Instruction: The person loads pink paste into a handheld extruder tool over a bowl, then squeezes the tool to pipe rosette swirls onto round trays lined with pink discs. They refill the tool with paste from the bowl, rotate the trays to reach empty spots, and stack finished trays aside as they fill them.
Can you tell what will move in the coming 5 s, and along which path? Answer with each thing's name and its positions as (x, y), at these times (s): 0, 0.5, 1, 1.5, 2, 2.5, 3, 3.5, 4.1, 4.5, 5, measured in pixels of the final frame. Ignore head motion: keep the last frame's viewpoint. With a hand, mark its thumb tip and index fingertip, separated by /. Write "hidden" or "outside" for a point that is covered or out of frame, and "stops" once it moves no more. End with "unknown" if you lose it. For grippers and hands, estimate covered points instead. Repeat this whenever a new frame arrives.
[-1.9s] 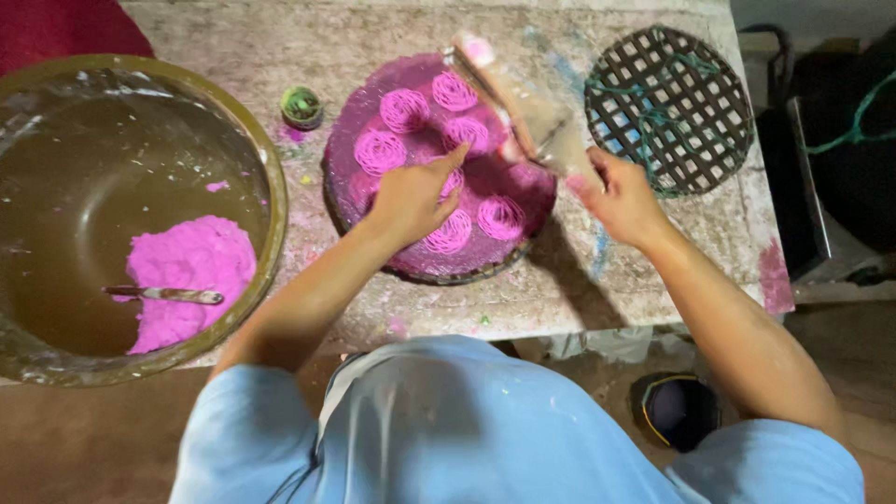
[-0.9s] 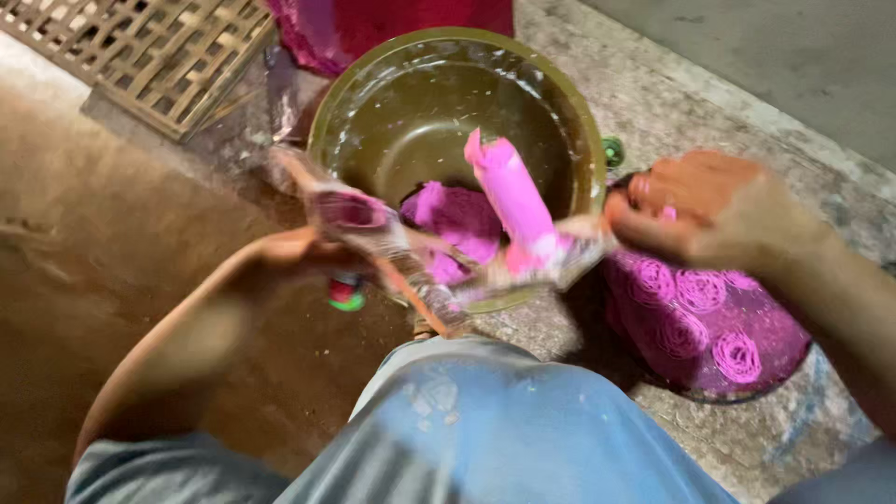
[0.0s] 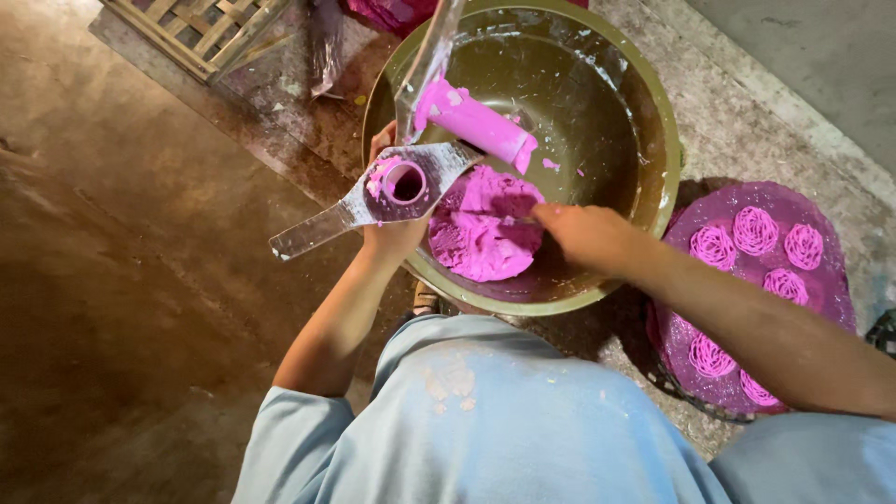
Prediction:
wooden dough extruder press: (413, 161) (415, 155) (515, 196) (489, 115) (490, 121) (491, 188) (457, 156) (623, 217) (679, 355) (781, 345) outside
metal spatula knife: (521, 220) (552, 305) (683, 236) (536, 226) (533, 206) (661, 220) (700, 214) (568, 209) (454, 204) stops
round woven bamboo tray: (707, 403) (707, 403) (707, 403) (707, 403) (707, 403) (707, 403) (707, 403) hidden hidden hidden (676, 384)
left hand: (444, 176)/(436, 158) (448, 174)/(426, 136) (523, 230)/(534, 180) (472, 145)/(445, 75) (480, 139)/(458, 70) (491, 220)/(494, 155) (457, 182)/(444, 125) (544, 285)/(581, 259) (641, 357)/(659, 332) (755, 406)/(816, 353) (643, 318)/(630, 266)
right hand: (562, 234)/(538, 216) (590, 325)/(556, 291) (602, 242)/(572, 218) (557, 257)/(547, 210) (570, 243)/(555, 206) (576, 247)/(567, 222) (602, 219)/(584, 202) (789, 206)/(758, 86) (774, 445)/(827, 416) (848, 480)/(766, 393) outside

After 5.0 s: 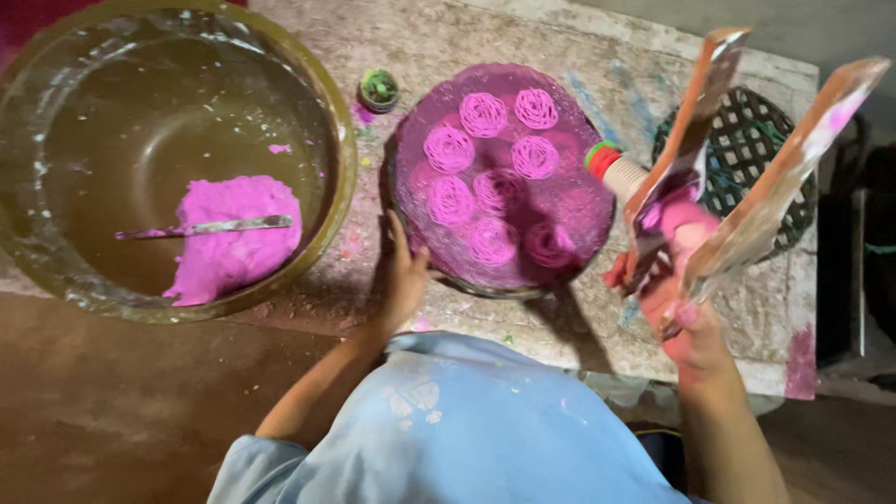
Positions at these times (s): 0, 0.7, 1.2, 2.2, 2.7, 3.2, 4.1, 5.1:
wooden dough extruder press: (693, 217) (581, 238) (556, 193) (582, 192) (615, 189) (609, 159) (625, 157) (655, 289)
purple mesh liner with rosettes: (501, 178) (484, 167) (484, 167) (484, 167) (484, 167) (484, 167) (484, 167) (481, 181)
round woven bamboo tray: (490, 287) (481, 277) (481, 277) (481, 277) (481, 277) (481, 277) (481, 277) (451, 275)
left hand: (426, 245)/(390, 204) (472, 110)/(563, 99) (466, 106)/(492, 119) (520, 154)/(535, 174) (529, 161)/(538, 136) (518, 60)/(543, 85) (547, 73)/(589, 100) (380, 212)/(366, 180)
right hand: (683, 305)/(638, 241) (648, 281)/(589, 303) (613, 238)/(590, 278) (630, 232)/(613, 257) (657, 241)/(624, 276) (643, 203)/(632, 243) (658, 200)/(640, 214) (642, 326)/(686, 331)

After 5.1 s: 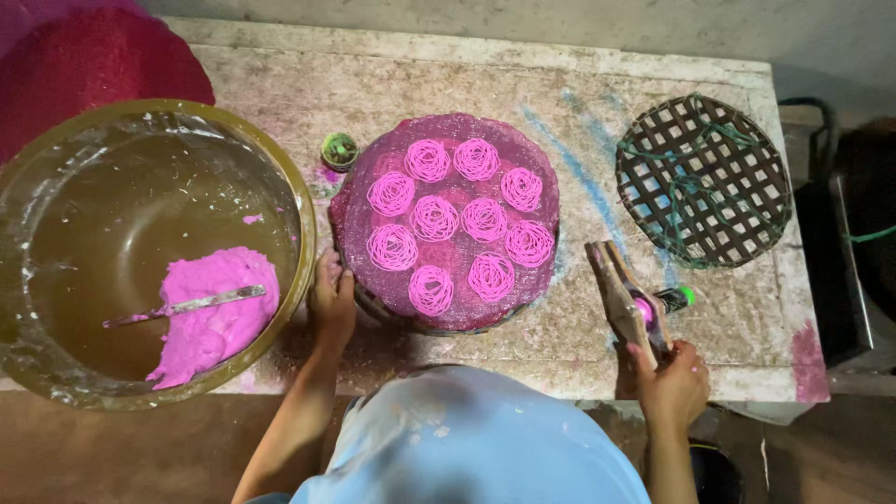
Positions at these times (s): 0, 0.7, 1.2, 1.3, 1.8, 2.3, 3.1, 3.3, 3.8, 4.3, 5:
wooden dough extruder press: (633, 308) (671, 299) (671, 299) (671, 299) (671, 299) (653, 297) (378, 217) (283, 196) (393, 197) (586, 259) (480, 253)
purple mesh liner with rosettes: (451, 221) (450, 220) (475, 208) (498, 192) (693, 161) stops
red mesh liner: (101, 70) (101, 70) (101, 70) (101, 70) (101, 70) (101, 70) (101, 70) (101, 70) (8, 67) (411, 54) (447, 204)
round woven bamboo tray: (420, 322) (423, 313) (423, 313) (423, 313) (423, 313) (472, 224) (446, 320) stops
left hand: (351, 267)/(334, 239) (357, 253)/(338, 230) (373, 206)/(368, 206) (402, 175)/(401, 172) (653, 85)/(648, 77) (459, 127)/(466, 106) outside outside outside (416, 183)/(444, 163) (374, 181)/(449, 180)
right hand: (630, 345)/(677, 345) (520, 150)/(526, 149) (561, 139)/(564, 146) (607, 128)/(605, 133) (850, 105)/(857, 100) (635, 342)/(704, 307) (451, 294)/(445, 258) (379, 279)/(380, 248) (456, 274)/(455, 257) (585, 322)/(589, 284) (561, 298)/(529, 322)

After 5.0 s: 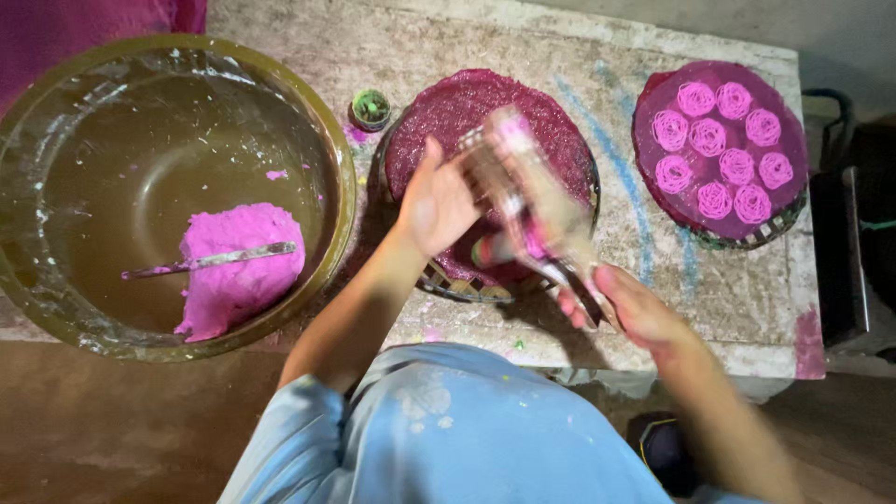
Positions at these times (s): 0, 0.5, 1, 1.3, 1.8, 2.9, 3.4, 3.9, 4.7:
wooden dough extruder press: (539, 217) (476, 202) (484, 207) (493, 185) (526, 173) (551, 204) (576, 199) (601, 158) (127, 398)
left hand: (427, 137)/(501, 142) (370, 129)/(410, 154) (380, 136)/(416, 157) (405, 120)/(460, 120) (415, 193)/(444, 192) (457, 119)/(483, 144) (529, 165)/(555, 201) (529, 206)/(534, 157) (111, 384)/(120, 347)
right hand: (602, 268)/(563, 292) (531, 221)/(541, 260) (536, 217)/(548, 255) (548, 202)/(551, 226) (573, 205)/(567, 229) (601, 219)/(603, 251) (629, 223)/(625, 258) (624, 212)/(623, 223) (255, 377)/(265, 338)

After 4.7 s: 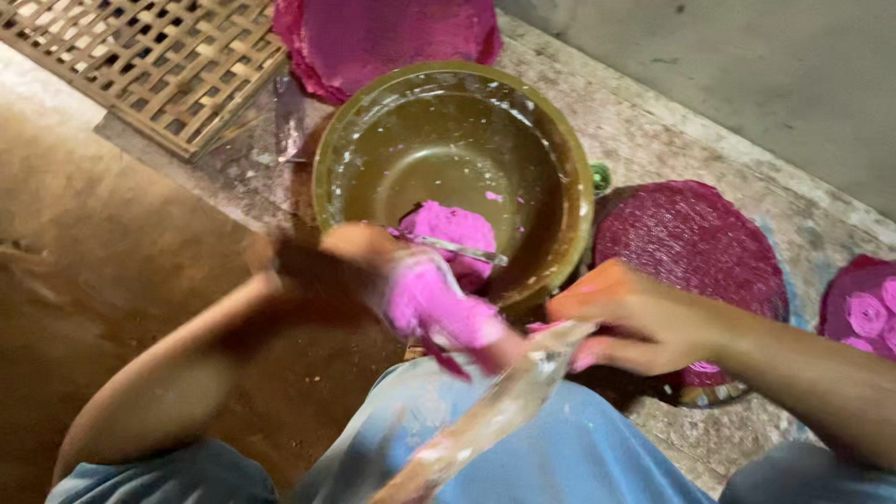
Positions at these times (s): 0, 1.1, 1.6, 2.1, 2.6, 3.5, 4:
wooden dough extruder press: (455, 329) (360, 151) (353, 179) (363, 181) (381, 183) (399, 151) (385, 152)
metal spatula knife: (451, 248) (454, 242) (478, 195) (472, 214) (463, 242) (441, 238) (442, 226)
left hand: (398, 308)/(408, 283) (373, 162)/(347, 106) (373, 181)/(338, 133) (375, 187)/(350, 151) (394, 199)/(373, 147) (404, 181)/(381, 132) (401, 189)/(349, 122)
right hand: (571, 363)/(564, 334) (504, 263)/(505, 257) (512, 201)/(504, 195) (456, 254)/(456, 248) (517, 253)/(488, 235) (464, 261)/(444, 220) (464, 250)/(449, 219)

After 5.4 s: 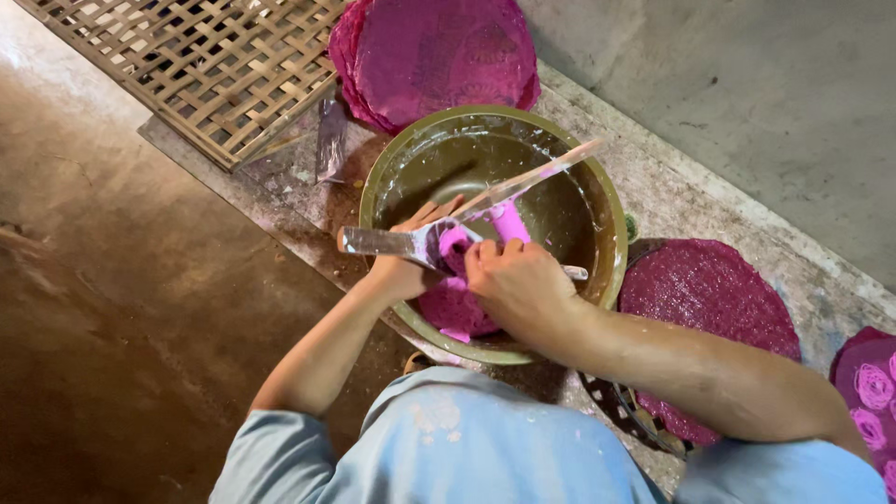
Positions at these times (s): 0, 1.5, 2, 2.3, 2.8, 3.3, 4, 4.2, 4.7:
wooden dough extruder press: (455, 231) (593, 307) (668, 415) (756, 382) (882, 438) (746, 414) (726, 359) (718, 351) (723, 345)
metal spatula knife: (563, 272) (449, 291) stops
red mesh liner: (707, 319) (707, 319) (707, 319) (707, 319) (686, 333) (733, 346) stops
round woven bamboo tray: (637, 417) (637, 417) (637, 417) (637, 417) (658, 432) (711, 449) stops
left hand: (457, 260)/(467, 199) (548, 362)/(575, 332) (672, 443)/(691, 419) (727, 419)/(737, 381) (633, 324)/(611, 287) (680, 284)/(732, 293) (669, 258)/(691, 269) (663, 245)/(687, 260) (671, 255)/(709, 279)
right hand: (496, 267)/(496, 253) (704, 273)/(663, 199) (700, 469)/(739, 430) outside/(752, 419) outside/(806, 465) (825, 484)/(730, 484) (781, 407)/(748, 444) (770, 398)/(742, 443) (770, 392)/(744, 416)

